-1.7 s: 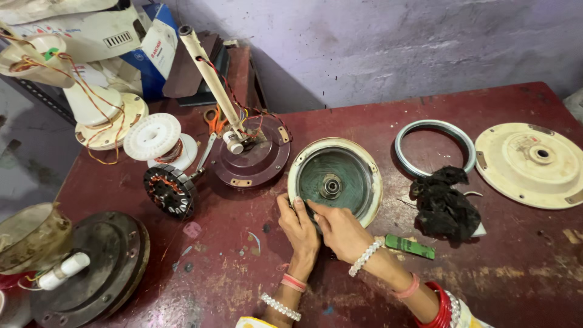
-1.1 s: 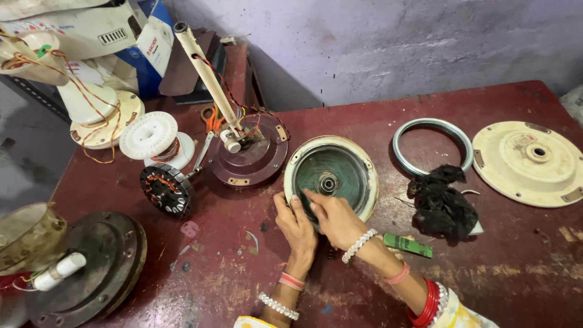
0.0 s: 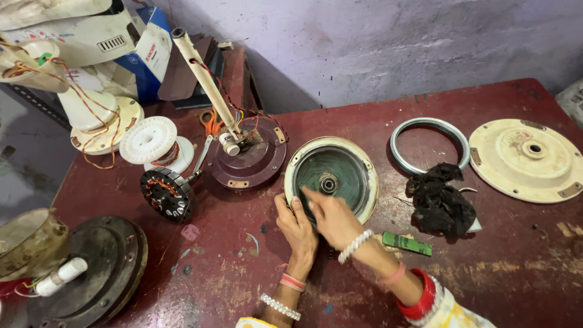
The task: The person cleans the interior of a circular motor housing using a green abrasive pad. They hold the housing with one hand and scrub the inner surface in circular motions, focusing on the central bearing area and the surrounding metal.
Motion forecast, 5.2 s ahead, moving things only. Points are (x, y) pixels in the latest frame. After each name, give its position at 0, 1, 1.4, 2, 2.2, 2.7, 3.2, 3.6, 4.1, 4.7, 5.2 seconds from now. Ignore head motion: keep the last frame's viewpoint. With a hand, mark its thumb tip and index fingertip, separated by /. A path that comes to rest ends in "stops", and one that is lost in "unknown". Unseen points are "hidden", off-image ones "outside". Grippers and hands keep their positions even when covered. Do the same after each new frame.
screwdriver with yellowish handle: hidden (319, 204) (319, 204) (320, 205) (319, 206) (315, 210) (311, 214) (326, 201) (325, 200) (324, 199) (321, 206)
right hand: (317, 205)/(309, 188) (322, 205)/(312, 192) (320, 213)/(308, 199) (326, 213)/(316, 200) (324, 214)/(314, 198) (323, 214)/(315, 198) (319, 215)/(311, 198) (333, 216)/(326, 199) (331, 221)/(326, 206) (332, 216)/(325, 198) (336, 227)/(328, 211)

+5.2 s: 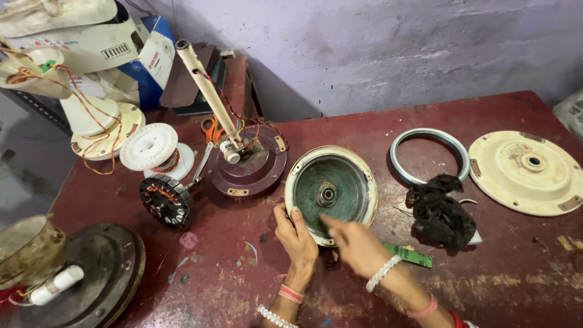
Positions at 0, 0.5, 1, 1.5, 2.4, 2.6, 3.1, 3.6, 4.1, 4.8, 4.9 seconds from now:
screwdriver with yellowish handle: (320, 215) (316, 224) (315, 226) (318, 227) hidden hidden (339, 221) (325, 235) (329, 235) (334, 236) hidden
left hand: (294, 207)/(295, 206) (294, 207)/(295, 206) (294, 206)/(295, 206) (293, 207)/(294, 206) (295, 207)/(296, 206) (294, 207)/(296, 206) (294, 208)/(295, 207) (299, 215)/(299, 214) stops
right hand: (335, 236)/(327, 219) (324, 225)/(314, 207) (327, 233)/(317, 216) (334, 236)/(323, 225) (338, 235)/(329, 222) (340, 239)/(331, 225) (344, 232)/(335, 220) (342, 250)/(329, 231) (352, 254)/(339, 228) (346, 251)/(337, 228) (365, 247)/(353, 220)

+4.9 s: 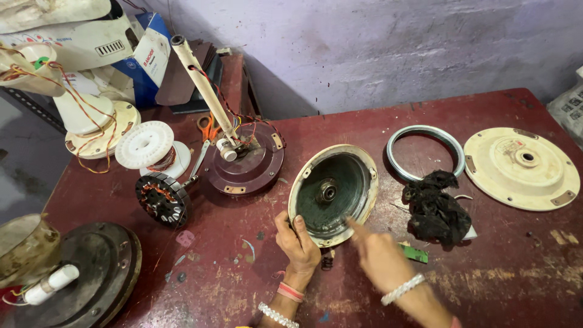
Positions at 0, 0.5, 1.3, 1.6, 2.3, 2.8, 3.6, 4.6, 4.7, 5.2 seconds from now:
cream motor housing with green interior: (332, 193) (333, 194) (331, 190) (344, 189) (343, 191) (332, 191) (338, 193) (330, 191) stops
screwdriver with yellowish handle: hidden hidden hidden hidden hidden hidden (325, 233) (343, 220) (344, 218) hidden
left hand: (297, 216)/(295, 213) (299, 216)/(297, 213) (290, 199)/(281, 191) (307, 203)/(288, 187) (313, 202)/(313, 201) (300, 208)/(300, 200) (303, 216)/(300, 200) (298, 211)/(297, 199) (298, 210)/(298, 200) (294, 211)/(293, 199)
right hand: (361, 244)/(349, 217) (363, 240)/(356, 217) (354, 242)/(348, 223) (335, 239)/(328, 219) (362, 238)/(353, 216) (360, 243)/(348, 223) (340, 248)/(330, 228) (364, 233)/(354, 211) (359, 231)/(346, 209) (363, 234)/(347, 210)

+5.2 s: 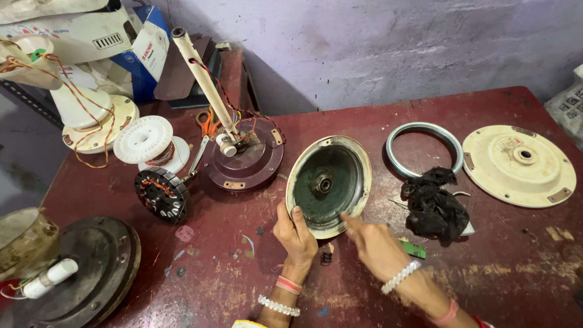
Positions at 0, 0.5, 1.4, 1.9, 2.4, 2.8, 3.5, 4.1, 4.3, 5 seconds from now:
cream motor housing with green interior: (328, 186) (323, 186) (323, 186) (322, 186) (321, 187) (322, 188) (320, 187) (318, 183) stops
screwdriver with yellowish handle: hidden hidden hidden hidden hidden (349, 205) (376, 245) stops
black rag: (435, 206) (435, 206) (435, 206) (435, 206) (435, 206) (435, 206) (416, 196) (314, 165) (304, 171) (301, 173)
left hand: (294, 206)/(293, 194) (292, 203)/(291, 192) (292, 202)/(292, 195) (290, 198)/(293, 198) (289, 199)/(292, 195) (289, 197)/(292, 196) (285, 195)/(289, 194) (289, 196)/(292, 205) (291, 195)/(292, 205) (286, 197)/(289, 199)
right hand: (362, 229)/(346, 206) (357, 217)/(348, 199) (354, 217)/(344, 199) (347, 226)/(330, 204) (348, 205)/(342, 190) (361, 219)/(352, 201) (431, 209)/(422, 175) (323, 160)/(320, 151) (311, 170)/(303, 161) (309, 172)/(300, 160)

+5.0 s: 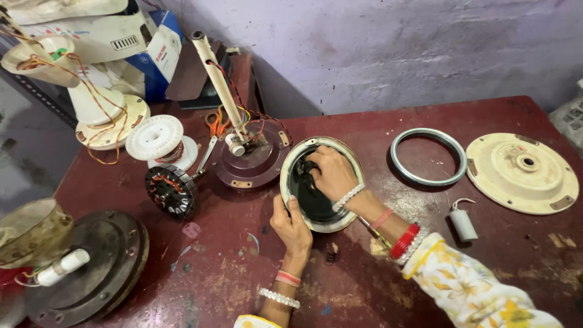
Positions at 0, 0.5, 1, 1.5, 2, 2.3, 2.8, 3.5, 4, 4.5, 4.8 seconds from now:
cream motor housing with green interior: (322, 184) (320, 184) (324, 184) (337, 186) (330, 181) (331, 181) (331, 182) (332, 183) (321, 184) (328, 189) (327, 191)
black rag: (308, 172) (326, 206) (333, 176) (339, 201) (348, 196) (345, 196) (348, 192) (359, 205) (316, 212) (314, 170) (317, 217)
left hand: (293, 196)/(295, 198) (289, 199)/(290, 195) (296, 201)/(296, 198) (303, 202)/(300, 194) (299, 200)/(297, 197) (302, 202)/(297, 194) (303, 200)/(301, 199) (301, 201)/(298, 195) (291, 199)/(288, 193) stops
right hand: (315, 172)/(307, 160) (337, 207)/(324, 207) (338, 179)/(334, 167) (342, 200)/(330, 187) (360, 201)/(344, 196) (349, 209)/(345, 199) (361, 194)/(358, 183) (363, 198)/(353, 186) (322, 219)/(321, 208) (321, 172)/(320, 163) (331, 218)/(317, 211)

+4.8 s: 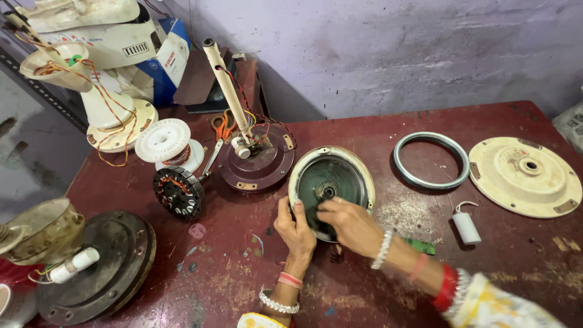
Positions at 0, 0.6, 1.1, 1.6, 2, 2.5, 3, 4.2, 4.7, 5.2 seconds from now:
black rag: (321, 218) (308, 176) (336, 218) (423, 205) (429, 210) stops
green abrasive pad: (418, 245) (418, 245) (418, 245) (418, 245) (395, 226) (354, 197) (331, 198) (319, 205) (312, 190) (320, 204)
left hand: (296, 199)/(297, 197) (298, 200)/(298, 199) (301, 202)/(299, 197) (297, 199)/(298, 199) (297, 198)/(297, 200) (309, 200)/(299, 193) (307, 200)/(297, 187) stops
right hand: (334, 219)/(320, 213) (318, 190)/(304, 177) (344, 220)/(347, 217) (423, 211)/(432, 188) (399, 249)/(404, 234) (355, 208)/(355, 202) (355, 212)/(338, 205) (342, 232)/(323, 212) (335, 213)/(317, 201) (338, 221)/(323, 207)

